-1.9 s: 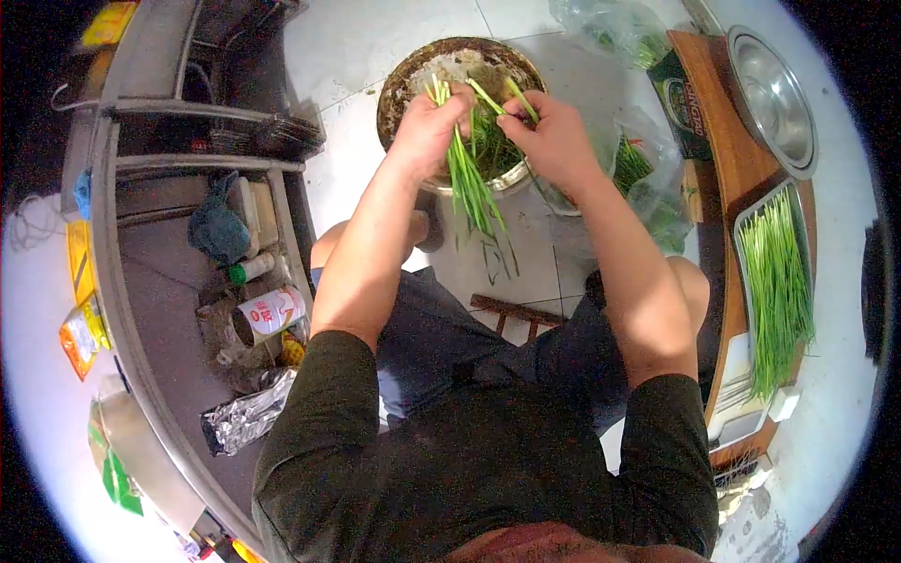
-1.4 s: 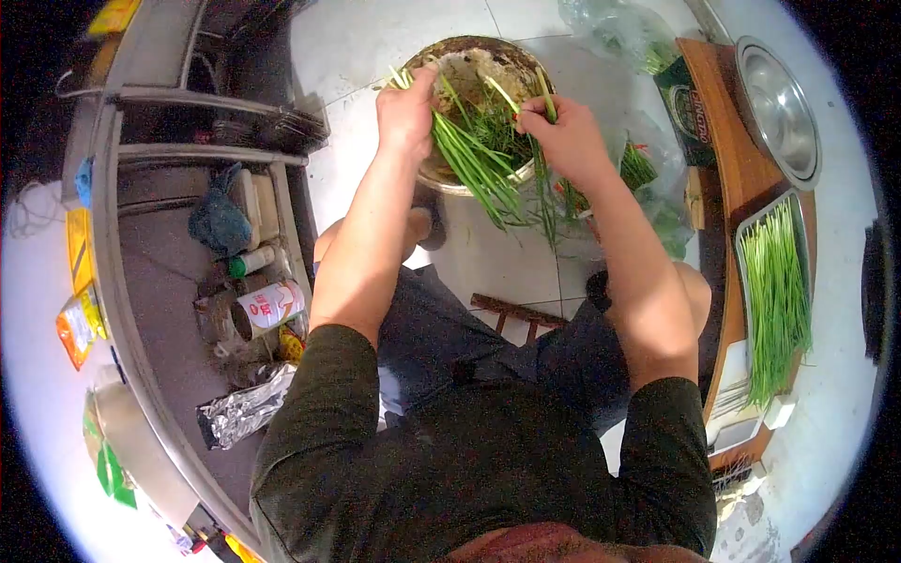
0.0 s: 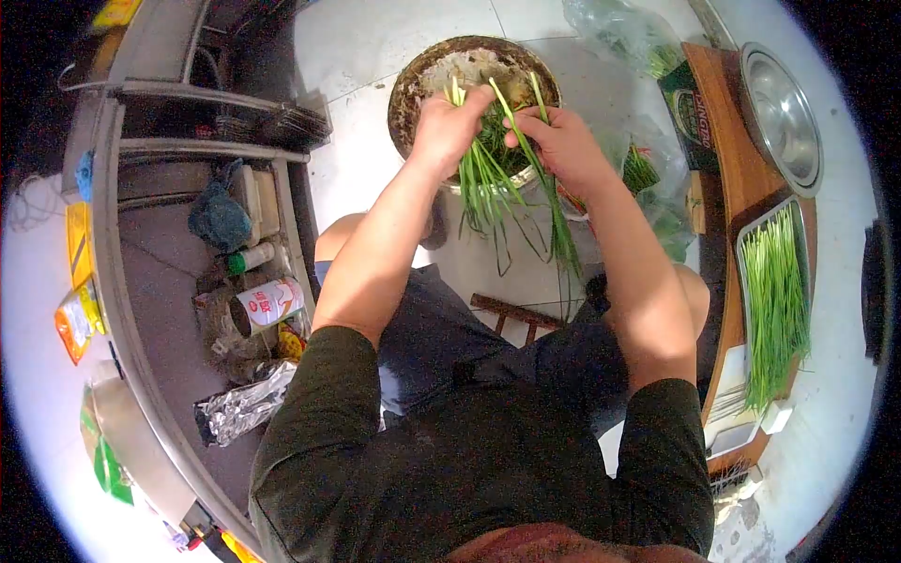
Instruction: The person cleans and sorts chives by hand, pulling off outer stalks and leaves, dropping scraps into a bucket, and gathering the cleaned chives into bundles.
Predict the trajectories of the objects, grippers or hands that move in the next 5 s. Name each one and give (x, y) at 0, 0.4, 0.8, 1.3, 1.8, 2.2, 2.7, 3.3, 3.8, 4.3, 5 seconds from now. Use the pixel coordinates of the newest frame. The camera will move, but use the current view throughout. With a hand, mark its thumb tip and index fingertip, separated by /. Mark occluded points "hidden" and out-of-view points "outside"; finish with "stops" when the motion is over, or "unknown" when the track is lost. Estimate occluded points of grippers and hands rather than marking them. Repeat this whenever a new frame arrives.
bunch of green chives: (480, 169) (484, 172) (479, 166) (466, 166) (469, 171) (463, 180) (484, 177) stops
left hand: (490, 95)/(490, 105) (498, 100)/(497, 113) (477, 89)/(479, 105) (467, 87)/(471, 98) (495, 114)/(494, 120) (491, 124)/(496, 123) (515, 112)/(512, 125) (511, 101)/(509, 121) (496, 100)/(499, 110) (498, 99)/(498, 112) (490, 96)/(489, 111)
right hand: (515, 121)/(509, 127) (507, 127)/(509, 133) (507, 130)/(508, 133) (517, 123)/(514, 129) (513, 123)/(506, 115) (529, 144)/(522, 129) (506, 147)/(507, 150) (513, 145)/(504, 135) (529, 105)/(538, 112) (505, 133)/(509, 128) (543, 93)/(522, 100)

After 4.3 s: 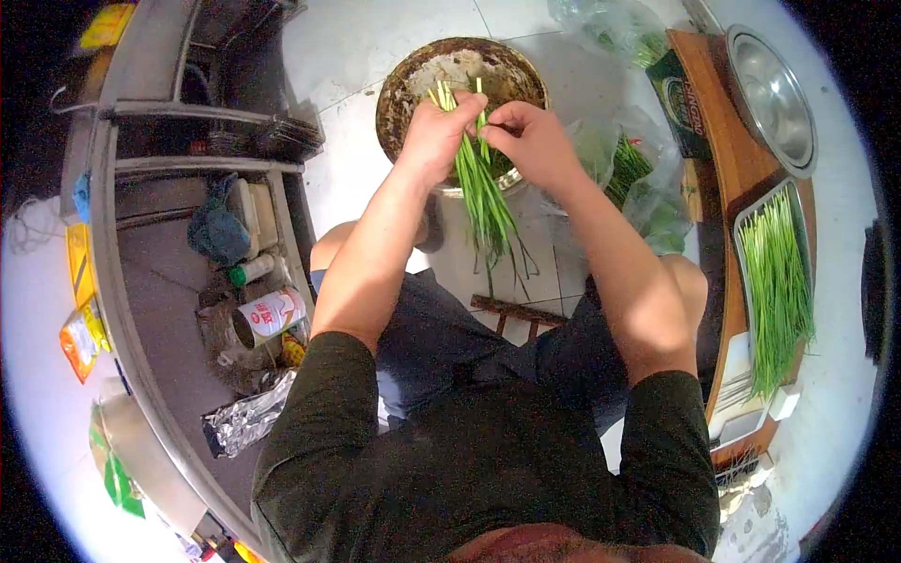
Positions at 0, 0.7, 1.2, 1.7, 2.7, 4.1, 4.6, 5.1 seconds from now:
bunch of green chives: (476, 175) (470, 173) (472, 173) (476, 174) (471, 170) (456, 165) (460, 170) (471, 169)
left hand: (480, 99)/(481, 113) (471, 97)/(472, 112) (472, 94)/(469, 113) (490, 103)/(492, 114) (495, 107)/(490, 108) (447, 86)/(452, 94) (465, 97)/(467, 108) (482, 102)/(483, 115)
right hand: (489, 133)/(494, 128) (525, 90)/(505, 99) (483, 128)/(482, 116) (498, 116)/(503, 114) (501, 119)/(502, 122) (499, 119)/(497, 132) (506, 109)/(491, 120) (493, 116)/(488, 126)

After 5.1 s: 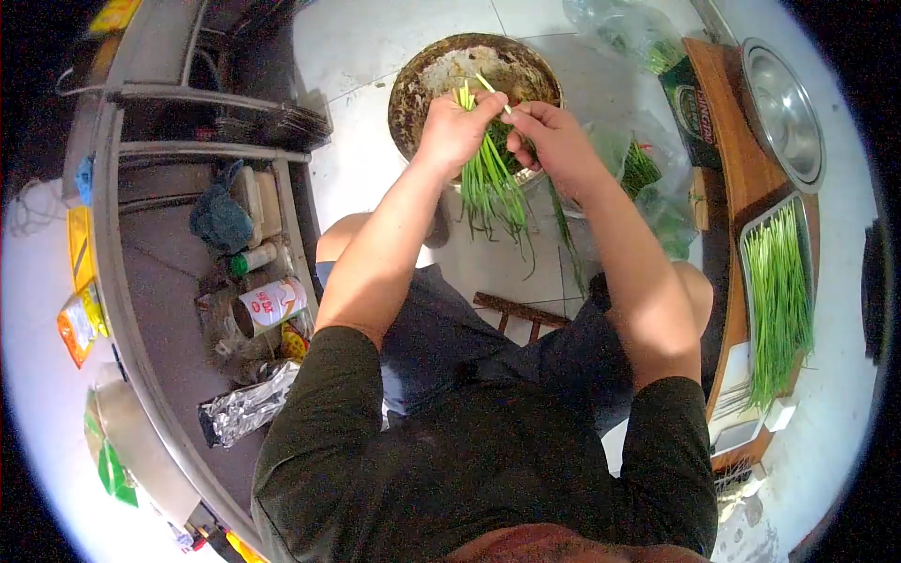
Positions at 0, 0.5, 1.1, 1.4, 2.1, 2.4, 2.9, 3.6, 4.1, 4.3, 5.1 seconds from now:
bunch of green chives: (486, 166) (473, 159) (482, 162) (476, 158) (479, 158) (472, 156) (495, 163) (556, 152) (642, 122) (636, 101) (801, 311)
left hand: (500, 99)/(500, 112) (469, 90)/(479, 98) (499, 98)/(493, 102) (470, 89)/(474, 94) (475, 87)/(478, 93) (450, 79)/(457, 87) (478, 79)/(490, 95) (449, 69)/(459, 54) (505, 114)/(502, 81) (561, 186)/(566, 148) (475, 119)/(460, 115)
right hand: (510, 114)/(504, 123) (517, 119)/(516, 132) (516, 115)/(513, 122) (518, 117)/(517, 127) (515, 117)/(515, 127) (520, 116)/(519, 125) (493, 129)/(501, 128) (552, 97)/(537, 97) (688, 52)/(671, 48) (684, 36)/(664, 31) (812, 315)/(818, 313)

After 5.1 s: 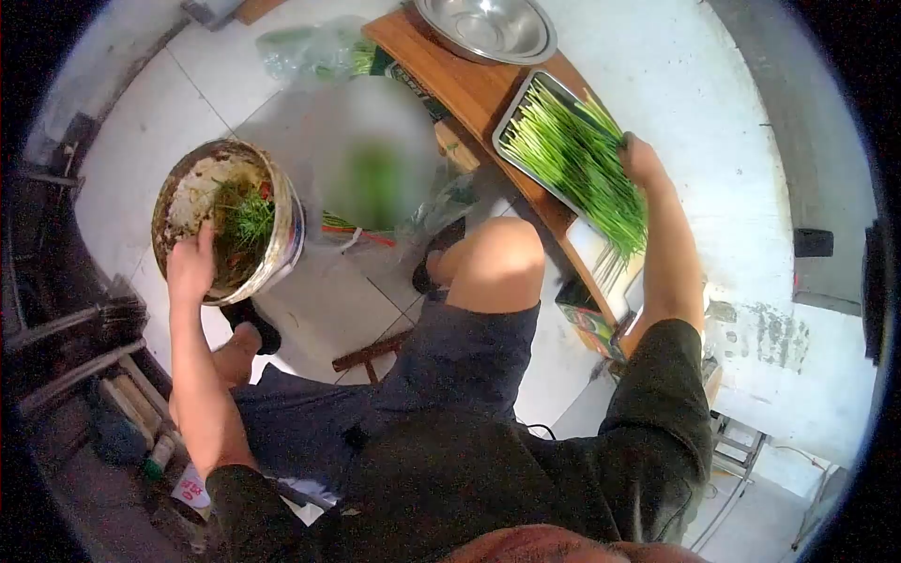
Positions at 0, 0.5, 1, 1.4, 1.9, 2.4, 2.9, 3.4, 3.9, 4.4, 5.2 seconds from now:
bunch of green chives: (605, 152) (573, 141) hidden hidden hidden hidden hidden hidden hidden hidden hidden
clear plastic bag of chives: (383, 183) (383, 183) (383, 183) (383, 183) (383, 183) (377, 187) (384, 182) (377, 174) (366, 176) stops
left hand: (208, 235)/(200, 238) (227, 231)/(215, 231) (122, 222)/(167, 193) (182, 208)/(190, 203) (214, 189)/(222, 187) (245, 203)/(242, 199) (358, 252)/(349, 233) (329, 205)/(321, 199) (322, 207)/(316, 200) (309, 205)/(304, 197) (295, 207)/(291, 200)
right hand: (618, 146)/(623, 139) (538, 141)/(559, 118) (187, 231)/(188, 202) (349, 101)/(350, 103) (369, 158)/(373, 161) (360, 161)/(366, 156) (342, 194)/(346, 192) (353, 186)/(351, 182) (349, 189)/(346, 186) (359, 136)/(362, 138) (338, 216)/(341, 201)

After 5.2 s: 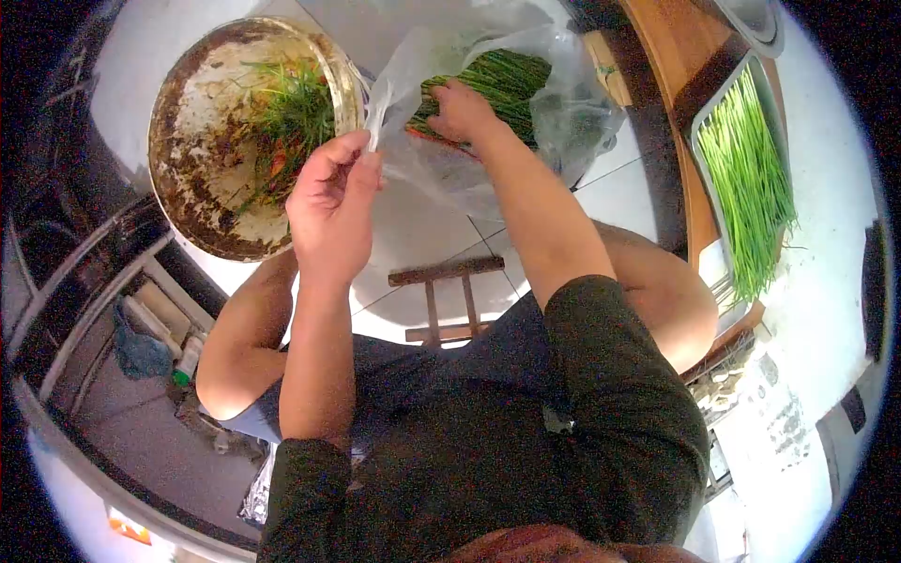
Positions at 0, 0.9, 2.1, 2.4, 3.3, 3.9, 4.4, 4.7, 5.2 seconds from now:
bunch of green chives: (472, 101) (476, 89) (528, 107) (713, 179) (215, 335) (267, 284) (291, 251) (306, 200) (274, 222)
clear plastic bag of chives: (496, 113) (497, 106) (491, 135) (512, 147) (508, 130) stops
left hand: (372, 158)/(365, 138) (371, 163)/(363, 141) (378, 167)/(367, 143) (386, 179)/(351, 140) (257, 349)/(254, 319) (172, 321)/(198, 296) (180, 221)/(190, 221) (174, 218)/(180, 197) (192, 215)/(199, 183)
right hand: (432, 120)/(438, 97) (441, 117)/(436, 95) (545, 53)/(552, 55) (811, 119)/(793, 114) (184, 292)/(190, 251) (238, 292)/(224, 250) (232, 273)/(227, 230) (245, 204)/(255, 184) (222, 251)/(232, 216)

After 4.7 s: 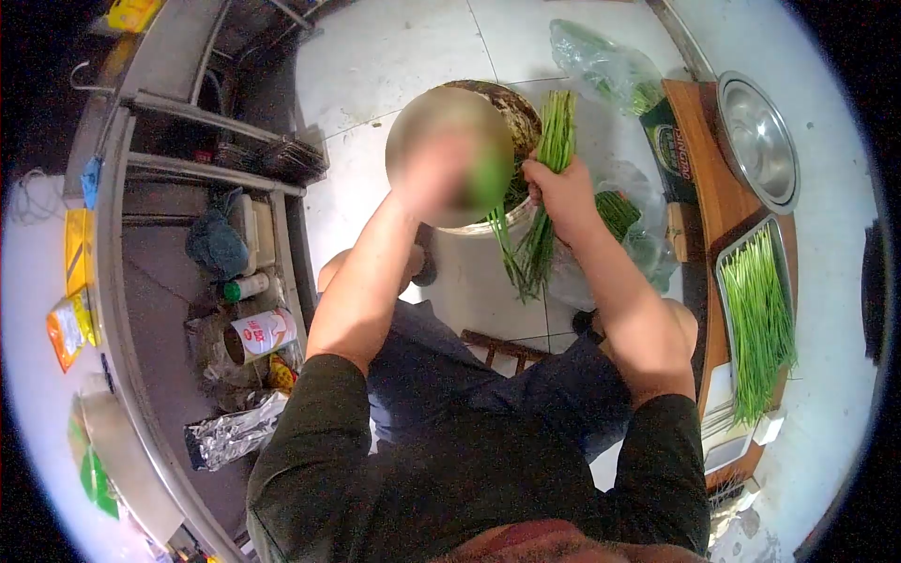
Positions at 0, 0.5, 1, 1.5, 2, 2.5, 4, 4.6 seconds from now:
bunch of green chives: (549, 183) (537, 179) (538, 181) (537, 180) (536, 186) (538, 186) (535, 194) (534, 193)
left hand: (472, 143)/(478, 140) (481, 151)/(493, 143) (489, 145)/(497, 147) (491, 152)/(496, 157) (473, 144)/(477, 150) (493, 143)/(487, 137) (481, 144)/(476, 149) (496, 153)/(495, 157)
right hand: (524, 165)/(528, 163) (507, 170)/(511, 165) (511, 166)/(511, 164) (506, 168)/(511, 160) (506, 174)/(513, 167) (513, 172)/(513, 168) (513, 167)/(510, 166) (513, 164)/(509, 163)

